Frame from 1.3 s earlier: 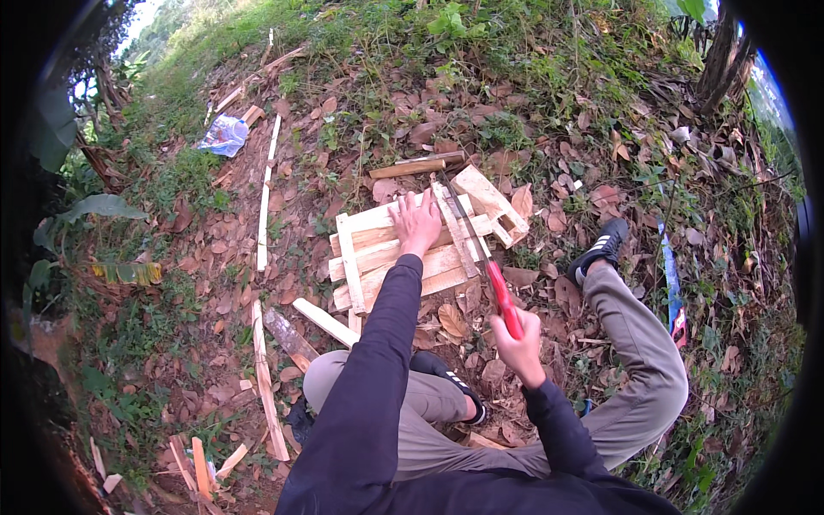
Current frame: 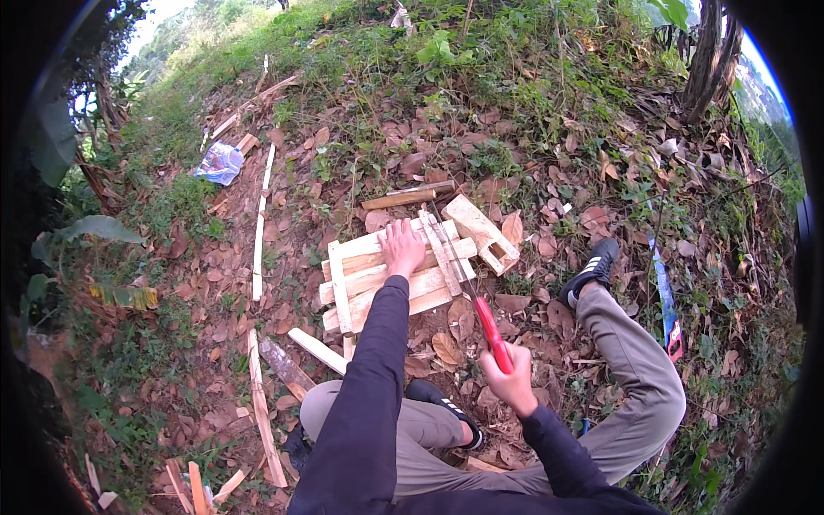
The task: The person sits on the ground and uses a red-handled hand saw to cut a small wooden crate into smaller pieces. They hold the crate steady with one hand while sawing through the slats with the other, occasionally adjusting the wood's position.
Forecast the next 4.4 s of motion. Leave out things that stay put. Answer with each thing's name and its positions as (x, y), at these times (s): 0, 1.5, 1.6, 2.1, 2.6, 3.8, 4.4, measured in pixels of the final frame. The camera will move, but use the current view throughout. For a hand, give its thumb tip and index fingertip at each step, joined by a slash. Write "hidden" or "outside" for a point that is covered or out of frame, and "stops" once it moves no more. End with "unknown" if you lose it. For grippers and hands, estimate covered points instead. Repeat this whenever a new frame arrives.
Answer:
red-handled hand saw: (474, 294) (484, 315) (491, 320) (469, 271) (481, 290) (493, 330) (473, 266)
right hand: (486, 349)/(495, 362) (490, 367)/(497, 379) (493, 375)/(500, 387) (482, 335)/(491, 348) (490, 346)/(501, 359) (496, 382)/(502, 393) (487, 324)/(498, 338)

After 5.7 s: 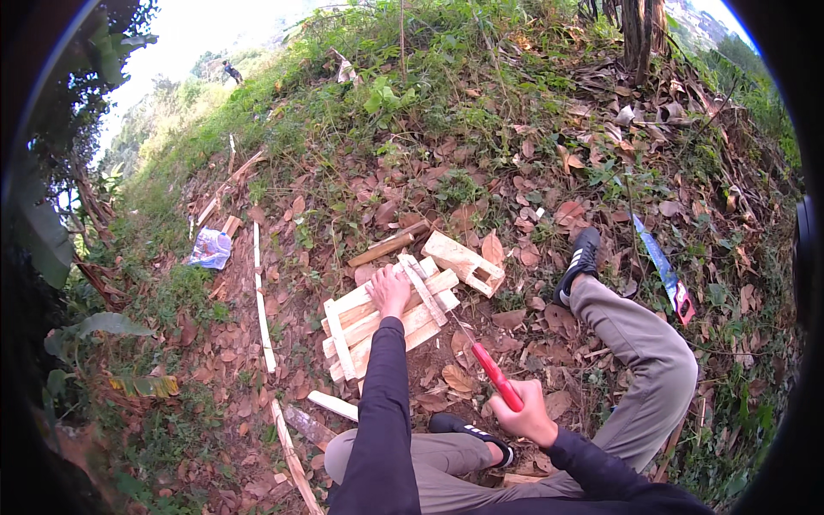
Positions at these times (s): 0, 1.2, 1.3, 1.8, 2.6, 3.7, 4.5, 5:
red-handled hand saw: (474, 342) (472, 341) (457, 304) (447, 303) (450, 304) (448, 295) (449, 304) (480, 340)
right hand: (488, 386)/(501, 395) (486, 388)/(502, 398) (476, 355)/(491, 365) (469, 352)/(483, 361) (472, 353)/(487, 363) (466, 343)/(480, 354) (473, 353)/(488, 363) (491, 385)/(503, 395)

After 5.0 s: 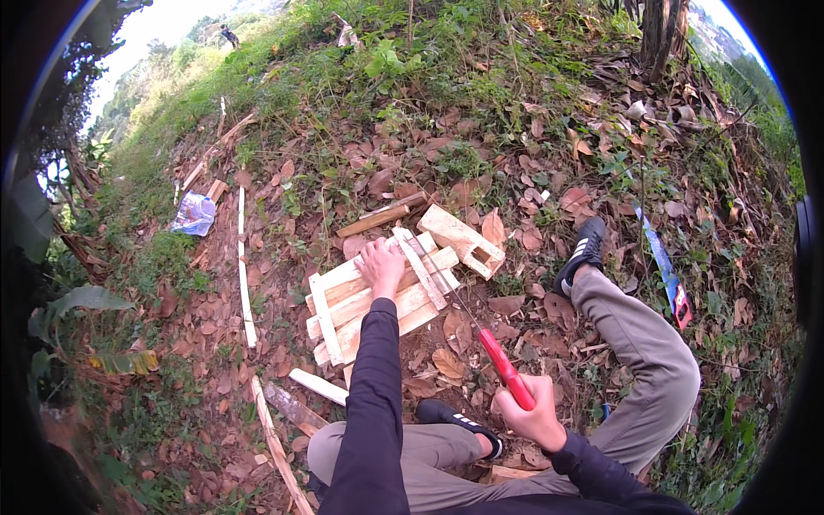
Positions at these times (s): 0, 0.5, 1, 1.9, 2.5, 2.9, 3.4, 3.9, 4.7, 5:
red-handled hand saw: (482, 330) (455, 292) (443, 271) (467, 311) (450, 282) (457, 291) (486, 337) (455, 296) (456, 289) (480, 315)
right hand: (492, 380)/(504, 391) (476, 350)/(489, 362) (463, 324)/(476, 336) (484, 363)/(498, 375) (474, 339)/(489, 350) (483, 352)/(494, 365) (498, 387)/(506, 397) (480, 358)/(492, 370) (478, 350)/(493, 362) (495, 370)/(508, 382)

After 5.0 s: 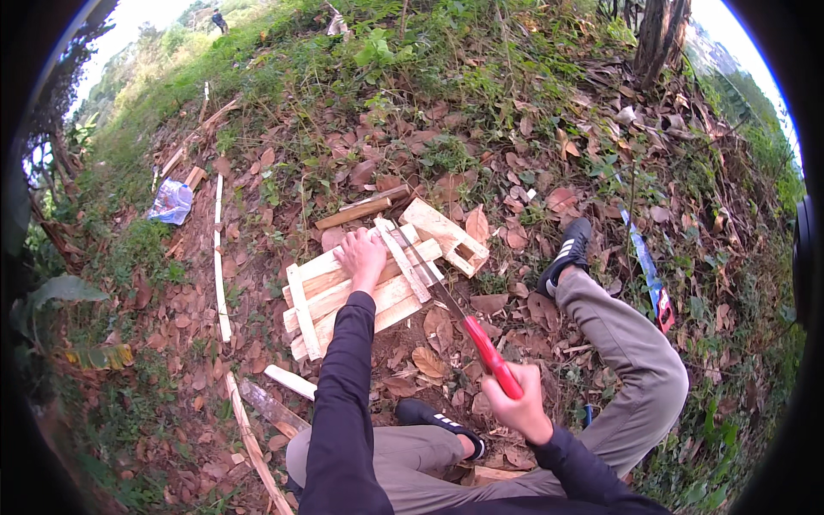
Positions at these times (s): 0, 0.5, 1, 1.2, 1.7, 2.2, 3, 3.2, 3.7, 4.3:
red-handled hand saw: (466, 318) (433, 275) (449, 311) (455, 315) (463, 316) (472, 323) (493, 223) (476, 206) (538, 196) (564, 190)
small slatted wooden crate: (362, 288) (362, 293) (352, 286) (357, 280) (358, 287) (359, 294) (362, 299) (362, 299) (349, 271) (336, 290)
left hand: (372, 237)/(363, 232) (373, 239)/(364, 235) (371, 241)/(358, 230) (385, 254)/(370, 240) unknown
right hand: (482, 375)/(496, 388) (457, 336)/(470, 349) (475, 374)/(492, 384) (476, 378)/(495, 388) (487, 371)/(501, 382) (485, 380)/(499, 392) (493, 237)/(507, 252) (476, 234)/(490, 252) (524, 227)/(530, 252) (557, 215)/(558, 241)

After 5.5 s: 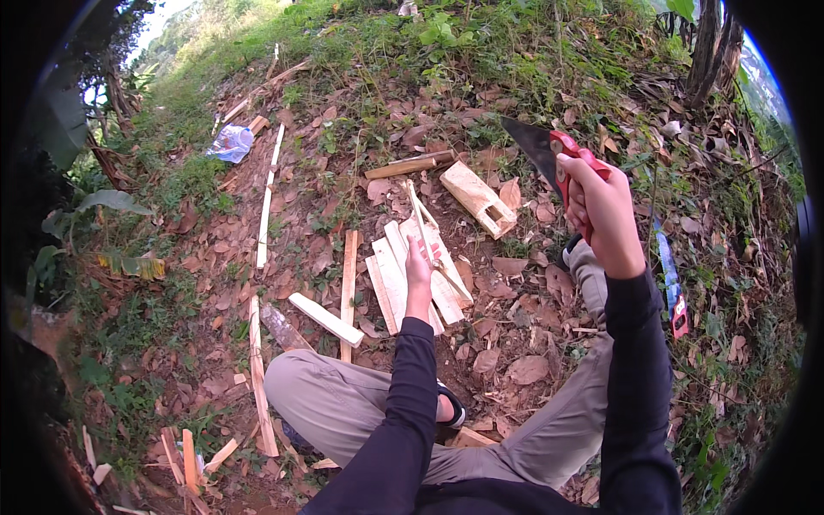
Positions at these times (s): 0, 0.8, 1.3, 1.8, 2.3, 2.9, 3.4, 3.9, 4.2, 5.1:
red-handled hand saw: (556, 157) (610, 164) (604, 160) (594, 159) (600, 175) (610, 168) (580, 171) (498, 174) (457, 201) (463, 205)
left hand: (409, 234)/(423, 237) (438, 251)/(423, 246) (453, 256)/(434, 250) (475, 260)/(445, 244) (444, 249)/(434, 246) (393, 244)/(407, 250) (388, 287)/(385, 289) (401, 303)/(387, 309) (411, 302)/(389, 309) (413, 302)/(389, 310)
right hand: (565, 156)/(578, 181) (610, 143)/(622, 166) (618, 149)/(631, 173) (605, 145)/(620, 170) (608, 154)/(620, 174) (610, 141)/(615, 154) (590, 147)/(601, 165) (501, 193)/(518, 212) (448, 229)/(464, 231) (468, 236)/(476, 236)

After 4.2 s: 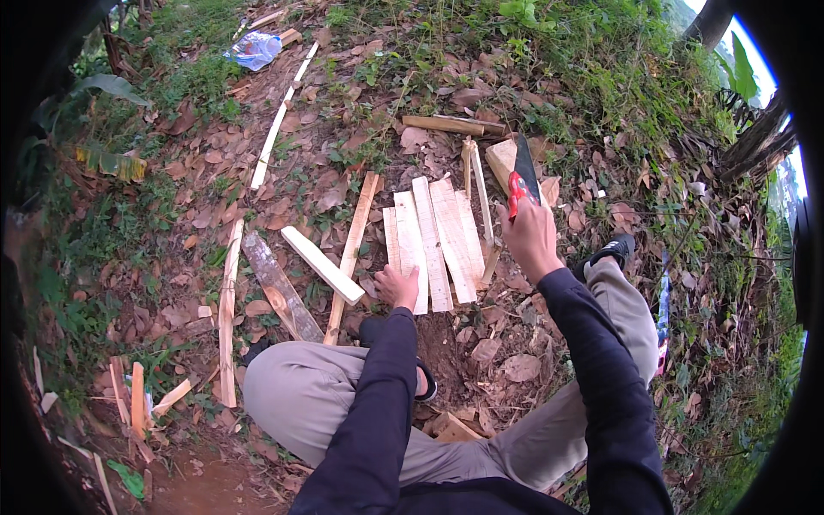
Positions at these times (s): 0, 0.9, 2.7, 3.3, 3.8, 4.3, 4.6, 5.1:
red-handled hand saw: (521, 184) (517, 189) (611, 232) (618, 227) (556, 218) (580, 196) (569, 196) (658, 191)
small slatted wooden crate: (433, 245) (430, 244) (464, 193) (482, 224) (470, 225) (481, 211) (484, 234) (501, 237)
left hand: (415, 269)/(388, 270) (417, 270)/(388, 271) (422, 209)/(410, 198) (431, 241)/(423, 225) (393, 230)/(416, 243) (398, 211)/(411, 198) (405, 240)/(403, 215) (441, 236)/(437, 224)
right hand: (503, 210)/(517, 218) (511, 222)/(521, 225) (599, 269)/(614, 284) (603, 261)/(610, 277) (541, 260)/(555, 256) (561, 230)/(568, 230) (552, 221)/(557, 220) (631, 209)/(632, 211)

